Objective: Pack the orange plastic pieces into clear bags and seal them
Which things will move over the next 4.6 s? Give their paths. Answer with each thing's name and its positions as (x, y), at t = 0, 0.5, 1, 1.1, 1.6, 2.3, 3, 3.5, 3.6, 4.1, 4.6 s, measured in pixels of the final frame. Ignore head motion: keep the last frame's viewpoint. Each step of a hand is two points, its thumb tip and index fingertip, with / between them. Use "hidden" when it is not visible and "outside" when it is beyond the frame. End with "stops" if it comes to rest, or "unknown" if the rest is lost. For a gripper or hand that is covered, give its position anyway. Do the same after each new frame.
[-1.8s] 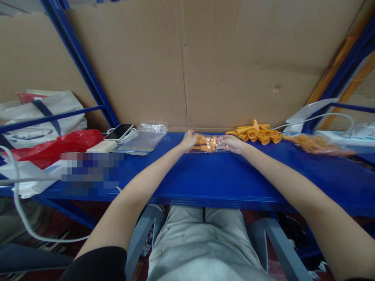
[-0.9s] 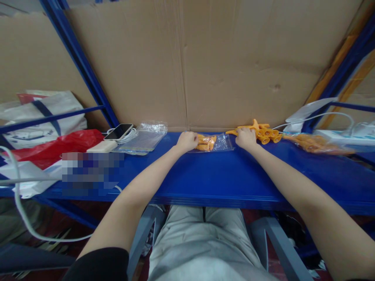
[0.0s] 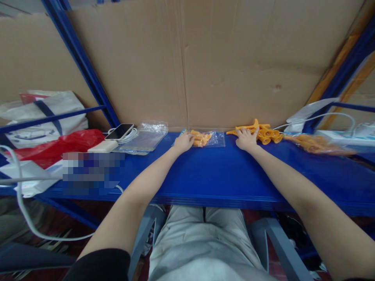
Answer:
clear bag filled with orange pieces: (203, 139) (203, 139) (199, 138) (198, 138) (197, 137) (207, 141) (209, 142) (211, 142) (210, 141) (207, 140) (211, 143)
orange T-shaped plastic piece: (235, 133) (229, 136) (225, 142) (225, 144) (225, 138) (226, 141) (222, 141) (221, 142) (222, 141) (218, 141) (216, 143)
left hand: (193, 137)/(193, 138) (192, 137)/(193, 138) (186, 137)/(188, 136) (185, 137)/(187, 136) (185, 137)/(187, 137) (197, 141)/(201, 141) (204, 142)/(208, 136) (205, 141)/(208, 137) (205, 141)/(209, 137) (191, 133)/(189, 131) (196, 134)/(195, 137)
right hand: (237, 137)/(236, 131) (232, 133)/(229, 135) (229, 142)/(223, 141) (229, 143)/(224, 142) (227, 139)/(226, 138) (225, 142)/(226, 142) (220, 139)/(221, 137) (226, 139)/(225, 138) (225, 138)/(225, 136) (221, 137)/(222, 136) (221, 141)/(220, 137)

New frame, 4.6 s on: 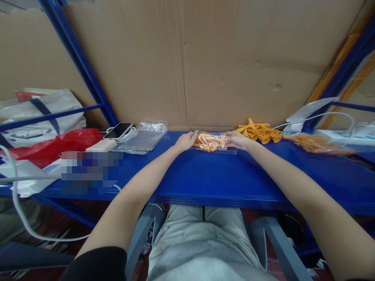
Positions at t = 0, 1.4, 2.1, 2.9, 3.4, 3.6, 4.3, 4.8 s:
clear bag filled with orange pieces: (210, 142) (209, 143) (207, 143) (207, 155) stops
left hand: (195, 134)/(194, 136) (195, 135)/(195, 134) (196, 135)/(196, 139) (194, 137)/(195, 136) (196, 138)/(195, 139) (193, 138)/(192, 138) (195, 142)/(198, 138) (189, 143)/(195, 146)

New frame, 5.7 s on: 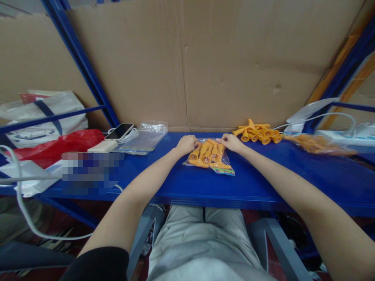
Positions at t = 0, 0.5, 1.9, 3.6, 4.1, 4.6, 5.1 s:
clear bag filled with orange pieces: (209, 156) (209, 157) (206, 161) hidden (315, 139) (316, 138) (320, 136)
left hand: (192, 143)/(194, 147) (192, 137)/(197, 140) (196, 137)/(201, 140) (187, 139)/(191, 141) stops
right hand: (216, 139)/(221, 142) (219, 130)/(222, 139) (210, 147)/(210, 146) unknown

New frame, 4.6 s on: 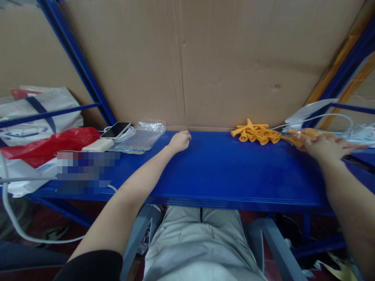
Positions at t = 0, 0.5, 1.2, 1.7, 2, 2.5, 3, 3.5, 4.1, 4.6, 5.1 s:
clear bag with colorful header: hidden hidden (141, 137) (141, 137) (155, 135) (178, 131) (186, 134) (185, 139) stops
left hand: (186, 139)/(190, 141) (186, 139)/(190, 141) (170, 134)/(170, 131) (157, 140)/(153, 137) unknown
right hand: (306, 134)/(319, 137) (302, 133)/(309, 132) (248, 129)/(242, 127) (246, 134)/(242, 130) (244, 134)/(242, 135) (242, 137)/(240, 136) (241, 137)/(237, 134) (241, 136)/(246, 131) (244, 132)/(248, 131) (253, 127)/(254, 124) (262, 122)/(261, 115)

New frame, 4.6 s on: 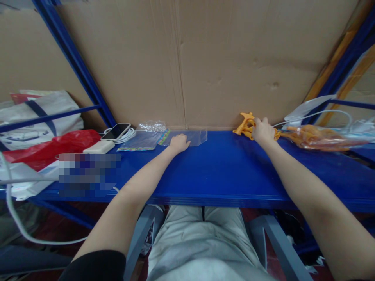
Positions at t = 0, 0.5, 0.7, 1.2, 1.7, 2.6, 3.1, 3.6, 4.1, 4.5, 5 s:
clear bag with colorful header: (185, 138) (185, 138) (185, 138) (185, 138) (185, 138) (186, 138) (184, 138) (192, 140) (196, 141) (196, 140) (204, 139)
orange T-shaped plastic piece: (251, 119) (258, 120) (256, 118) (256, 108) (219, 135) (212, 139) (211, 141) (212, 141) (206, 143) stops
left hand: (188, 141)/(185, 141) (191, 141)/(186, 142) (191, 142)/(186, 142) (190, 142)/(186, 142) (191, 142)/(186, 142) (193, 144)/(193, 140) (194, 143)/(198, 145) (205, 144)/(212, 144) (179, 135)/(177, 131) (180, 142)/(181, 135) (191, 138)/(190, 135)
right hand: (252, 126)/(253, 122) (261, 120)/(260, 113) (261, 121)/(256, 114) (260, 113)/(260, 104) (224, 133)/(222, 127) (217, 141)/(217, 137) (215, 143)/(214, 138) (212, 143)/(211, 139) (211, 148)/(213, 146) (211, 147)/(214, 146) (212, 144)/(211, 140)

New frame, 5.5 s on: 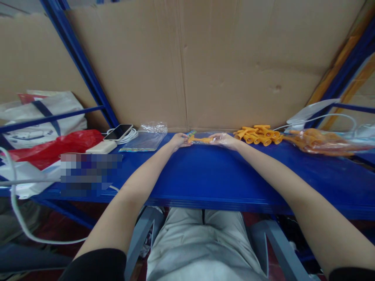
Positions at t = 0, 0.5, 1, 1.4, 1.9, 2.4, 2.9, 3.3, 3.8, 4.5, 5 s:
clear bag with colorful header: (205, 140) (205, 142) (202, 141) (195, 139) (195, 139) (196, 140) (201, 144) (204, 144) (205, 144) (209, 146) (211, 146)
orange T-shaped plastic piece: (201, 140) (197, 145) (194, 146) (186, 144) (186, 144) (186, 145) (190, 147) (194, 148) (194, 148) (199, 150) (201, 150)
orange T-shaped plastic piece: hidden hidden hidden (245, 130) (237, 130) (230, 127) (216, 139) (209, 141) (210, 145) (206, 142) (207, 142)
left hand: (190, 138)/(189, 136) (189, 140)/(188, 138) (187, 138)/(190, 136) (177, 135)/(179, 134) (178, 138)/(180, 134) (179, 139)/(180, 134) (185, 141)/(187, 136) (190, 142)/(191, 136) (189, 141)/(190, 134) (192, 143)/(194, 135) (192, 141)/(196, 136)
right hand: (208, 144)/(207, 139) (208, 148)/(203, 143) (209, 145)/(207, 143) (235, 135)/(237, 130) (233, 138)/(235, 136) (235, 124)/(236, 121) (223, 137)/(223, 132) (215, 143)/(216, 140) (216, 149)/(212, 142) (212, 144)/(210, 142) (213, 144)/(211, 142)

